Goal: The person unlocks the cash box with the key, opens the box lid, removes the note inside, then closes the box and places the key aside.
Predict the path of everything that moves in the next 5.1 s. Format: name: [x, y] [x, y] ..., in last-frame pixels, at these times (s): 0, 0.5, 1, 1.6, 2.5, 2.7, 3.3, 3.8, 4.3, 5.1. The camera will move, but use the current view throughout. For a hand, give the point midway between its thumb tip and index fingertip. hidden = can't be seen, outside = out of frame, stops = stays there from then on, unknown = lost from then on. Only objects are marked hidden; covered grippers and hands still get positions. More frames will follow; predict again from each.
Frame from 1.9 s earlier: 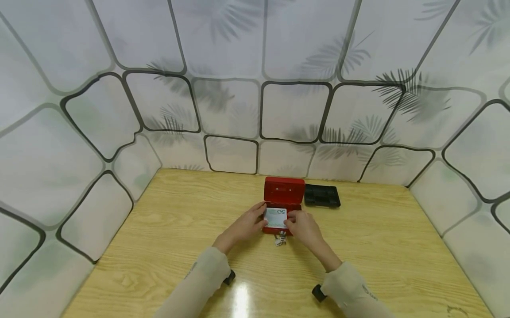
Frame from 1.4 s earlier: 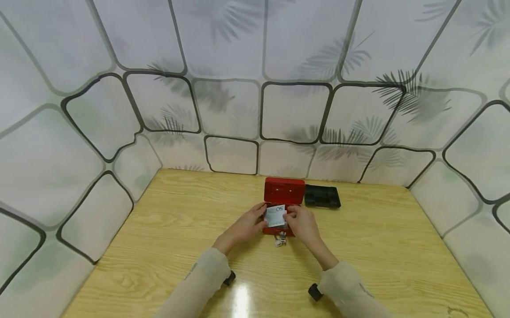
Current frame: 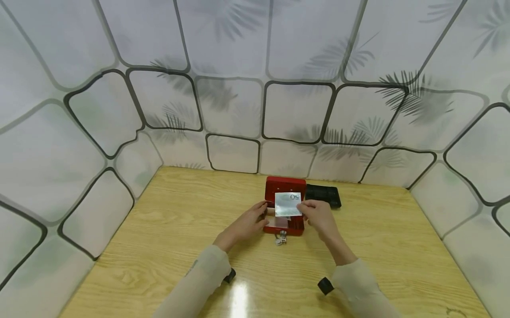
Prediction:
folded green 50 banknote: [288, 204] [309, 198] [338, 201] [336, 214] [319, 223] [319, 222] [315, 221] [316, 221] [320, 219] [320, 219]
right hand: [297, 207] [319, 202] [350, 205] [347, 217] [329, 224] [328, 224] [327, 223] [326, 223] [332, 219] [313, 207]

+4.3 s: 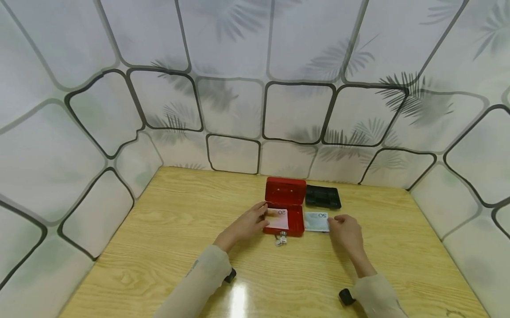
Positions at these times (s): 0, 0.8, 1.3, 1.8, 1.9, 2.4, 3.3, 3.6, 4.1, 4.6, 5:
folded orange-pink 20 banknote: [277, 218] [277, 218] [277, 218] [277, 218] [277, 218] [277, 218] [275, 215] [276, 215] [280, 211] [280, 205] [288, 201]
right hand: [332, 220] [313, 207] [294, 211] [288, 218] [287, 219] [287, 218] [280, 217] [281, 217] [287, 213] [288, 208] [297, 204]

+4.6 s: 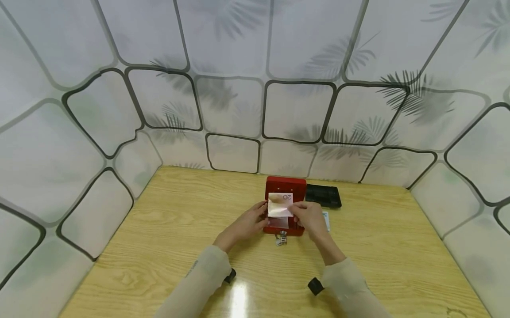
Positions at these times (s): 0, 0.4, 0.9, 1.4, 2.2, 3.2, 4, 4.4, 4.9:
folded orange-pink 20 banknote: [280, 205] [288, 200] [316, 200] [344, 205] [355, 218] [347, 223] stops
right hand: [288, 208] [297, 203] [323, 203] [351, 209] [363, 222] [357, 225] [355, 227] [355, 226] [359, 218]

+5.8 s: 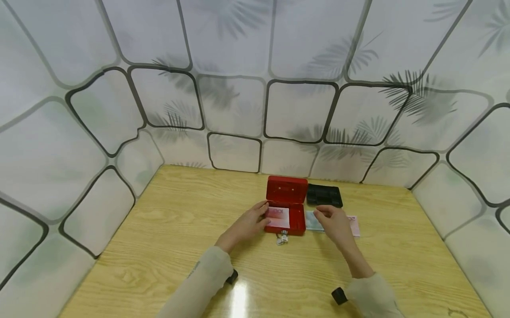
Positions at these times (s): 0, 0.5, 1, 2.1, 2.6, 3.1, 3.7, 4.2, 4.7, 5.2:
folded pink 100 banknote: [278, 216] [278, 216] [278, 217] [277, 217] [277, 217] [278, 215] [282, 208] [290, 198] [319, 198] [347, 208]
right hand: [315, 210] [299, 210] [289, 215] [285, 215] [285, 215] [286, 216] [290, 209] [298, 200] [327, 198] [356, 209]

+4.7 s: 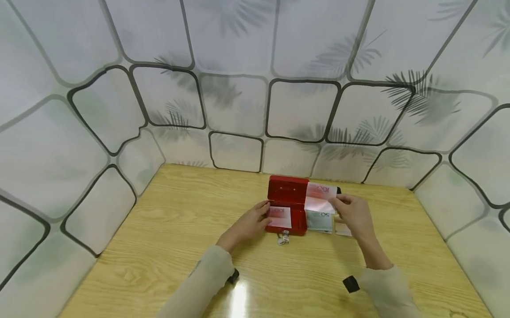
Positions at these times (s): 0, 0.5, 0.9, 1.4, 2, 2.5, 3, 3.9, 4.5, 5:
folded pink 100 banknote: [320, 198] [348, 208] [381, 216] [399, 224] [387, 233] [381, 232] stops
right hand: [328, 198] [357, 210] [389, 219] [411, 221] [397, 228] [391, 228] [390, 230] [384, 214] [334, 208] [303, 211]

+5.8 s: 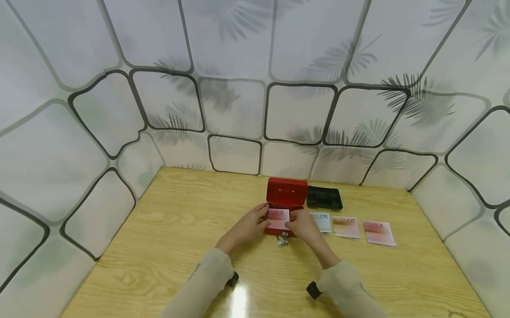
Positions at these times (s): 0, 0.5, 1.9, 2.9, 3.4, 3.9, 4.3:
folded pink 100 banknote: [278, 219] [278, 218] [282, 211] [306, 200] [338, 206] [359, 220] [351, 233]
right hand: [286, 224] [286, 225] [291, 214] [314, 205] [346, 210] [368, 225] [363, 242]

